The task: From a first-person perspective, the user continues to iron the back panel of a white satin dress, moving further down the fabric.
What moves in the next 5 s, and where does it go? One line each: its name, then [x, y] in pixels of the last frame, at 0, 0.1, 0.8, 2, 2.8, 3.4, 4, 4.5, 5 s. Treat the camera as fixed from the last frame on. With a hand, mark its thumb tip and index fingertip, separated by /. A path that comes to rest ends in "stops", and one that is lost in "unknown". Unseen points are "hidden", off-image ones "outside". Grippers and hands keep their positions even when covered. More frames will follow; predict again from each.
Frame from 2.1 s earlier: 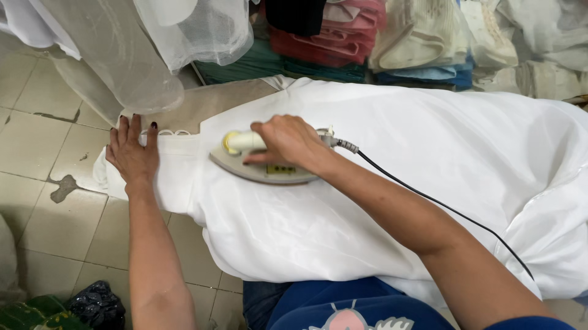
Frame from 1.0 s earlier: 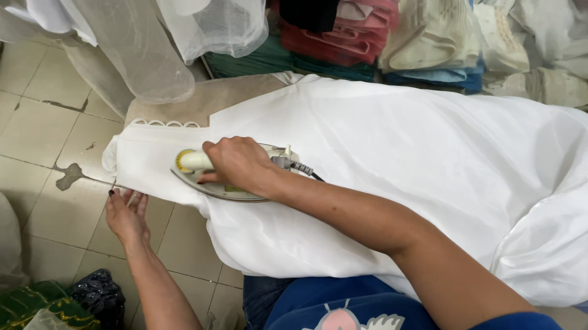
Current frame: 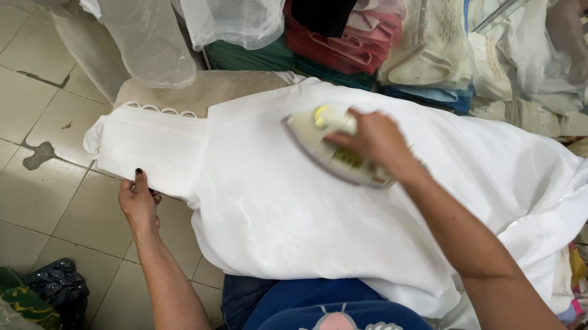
cream electric clothes iron: [344, 148] [370, 120] [340, 186] [332, 120] [280, 130] [327, 117] [265, 134] [276, 130] [290, 124]
white satin dress: [354, 197] [356, 187] [361, 152] [353, 188] [349, 198] [356, 189] [346, 197] [347, 195] [342, 193]
left hand: [140, 178]/[147, 184] [139, 177]/[147, 182] [138, 179]/[147, 185] [169, 186]/[171, 197] stops
right hand: [328, 146]/[348, 122] [359, 108]/[382, 95] [332, 202]/[345, 174] [315, 121]/[337, 99] [252, 131]/[274, 108] [308, 116]/[329, 97] [241, 140]/[257, 115] [257, 136]/[272, 113] [270, 128]/[286, 107]

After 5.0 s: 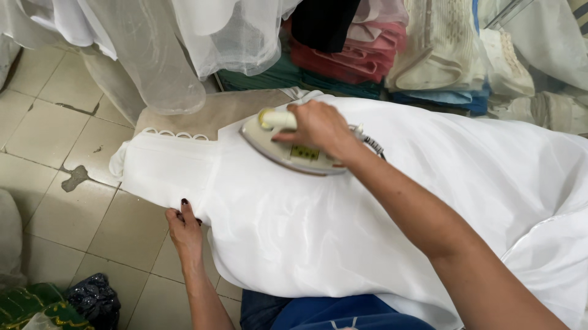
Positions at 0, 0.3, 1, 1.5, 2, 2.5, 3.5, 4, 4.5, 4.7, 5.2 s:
cream electric clothes iron: [297, 142] [287, 129] [331, 141] [330, 126] [278, 137] [297, 156] [302, 172] [286, 143] [277, 220] [271, 183] [285, 223]
white satin dress: [354, 206] [354, 207] [359, 206] [363, 208] [355, 207] [359, 209] [351, 217] [354, 208] [367, 193] [373, 188] [363, 196]
left hand: [183, 208]/[187, 219] [184, 207]/[188, 218] [181, 209]/[184, 224] [182, 208]/[185, 222] [183, 207]/[187, 219] [182, 210]/[184, 222] [217, 131]/[214, 131] [215, 128]/[215, 128] [216, 129]/[216, 130] [215, 131]/[215, 129] [212, 133]/[211, 130]
right hand: [276, 147]/[292, 126] [262, 134]/[280, 112] [309, 140]/[331, 119] [314, 129]/[334, 111] [257, 147]/[270, 123] [278, 170]/[290, 143] [280, 182]/[297, 159] [264, 151]/[279, 127] [254, 250]/[263, 219] [245, 198]/[260, 172] [259, 250]/[273, 220]

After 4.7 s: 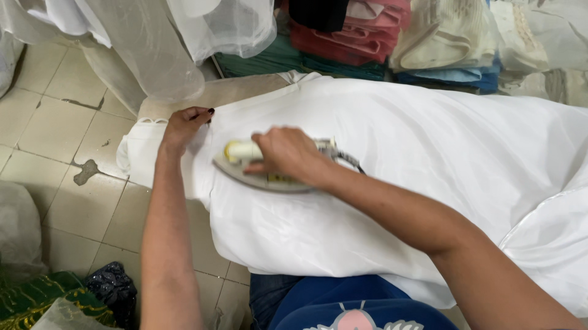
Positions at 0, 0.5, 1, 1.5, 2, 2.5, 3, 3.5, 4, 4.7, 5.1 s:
cream electric clothes iron: [274, 165] [288, 203] [410, 126] [373, 211] [353, 108] [293, 156] [399, 147] [366, 189] [382, 224] [423, 98] [366, 197]
white satin dress: [377, 167] [367, 175] [365, 184] [362, 168] [361, 183] [384, 167] [360, 188] [385, 155] [336, 158] [322, 165] [324, 153]
left hand: [216, 115]/[217, 114] [213, 117]/[212, 114] [213, 117]/[213, 115] [213, 117]/[213, 117] [213, 114]/[212, 115] [213, 116]/[213, 116] [141, 189]/[142, 190] [163, 184]/[173, 202] [118, 141]/[120, 142] [129, 137]/[111, 146] [131, 146]/[127, 149]
right hand: [247, 180]/[262, 154] [263, 230]/[277, 201] [396, 124]/[423, 102] [359, 238]/[375, 211] [332, 103]/[357, 87] [268, 171]/[282, 144] [380, 140]/[406, 132] [339, 199]/[360, 180] [367, 246]/[383, 217] [403, 93]/[426, 83] [347, 219]/[355, 193]

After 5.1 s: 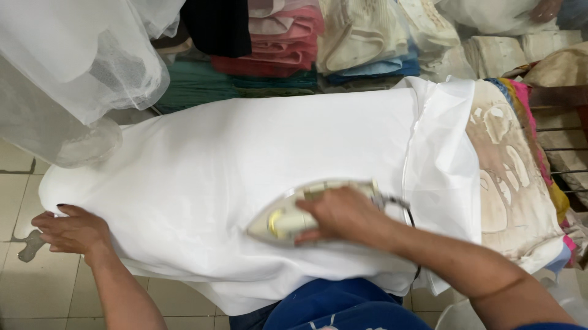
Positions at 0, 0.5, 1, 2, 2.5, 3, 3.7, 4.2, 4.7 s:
cream electric clothes iron: [312, 214] [296, 134] [211, 193] [139, 205] [183, 213] [169, 206] [334, 138] [316, 227] [290, 131]
white satin dress: [262, 179] [257, 200] [279, 223] [284, 195] [280, 196] [275, 200] [255, 211] [256, 197] [260, 209]
left hand: [58, 218]/[54, 222] [57, 215]/[54, 220] [45, 215]/[52, 220] [45, 220]/[57, 212] [46, 214]/[55, 210] [68, 201]/[54, 219] stops
right hand: [297, 242]/[302, 211] [274, 140]/[297, 117] [190, 216]/[200, 190] [94, 234]/[109, 199] [144, 235]/[162, 205] [124, 227]/[144, 200] [318, 134]/[341, 119] [303, 246]/[321, 218] [270, 134]/[292, 118]

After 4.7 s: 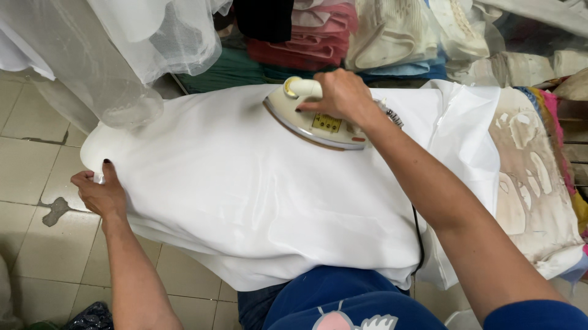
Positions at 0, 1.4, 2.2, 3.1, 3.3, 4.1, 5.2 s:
cream electric clothes iron: [320, 116] [265, 138] [327, 131] [302, 157] [302, 157] [255, 133] [170, 177]
white satin dress: [285, 183] [289, 186] [285, 187] [285, 188] [285, 188] [290, 186] [304, 174]
left hand: [104, 163]/[91, 179] [105, 167]/[93, 180] [105, 168]/[94, 182] [106, 168]/[93, 181] [105, 167]/[93, 181] [87, 174]/[94, 179] [84, 177]/[96, 173]
right hand: [300, 116]/[323, 103] [244, 144]/[262, 124] [311, 130]/[335, 117] [285, 155]/[317, 148] [284, 154]/[319, 147] [231, 132]/[255, 115] [124, 192]/[150, 163]

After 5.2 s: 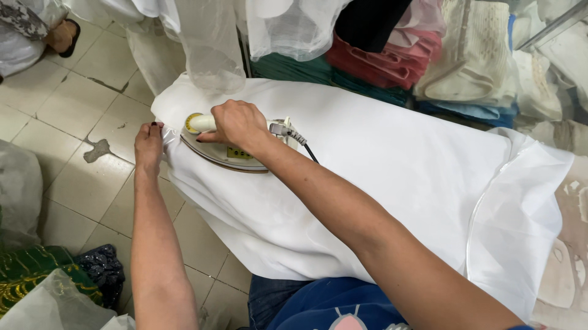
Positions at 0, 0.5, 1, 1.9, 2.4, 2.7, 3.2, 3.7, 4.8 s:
cream electric clothes iron: [235, 144] [266, 170] [239, 152] [264, 159] [399, 118] [404, 170] [360, 165] [335, 181] [314, 205]
white satin dress: [349, 179] [354, 176] [353, 182] [348, 183] [330, 186] [326, 187] [326, 195] [332, 218] [339, 177]
left hand: [156, 123]/[165, 122] [158, 125]/[165, 125] [157, 124]/[163, 122] [166, 114]/[164, 124] [183, 119]/[162, 128] stops
right hand: [195, 145]/[220, 126] [232, 172]/[257, 157] [192, 152]/[219, 136] [227, 158]/[249, 145] [381, 96]/[412, 112] [388, 163]/[410, 151] [342, 168]/[361, 154] [311, 188]/[329, 169] [285, 218]/[311, 200]

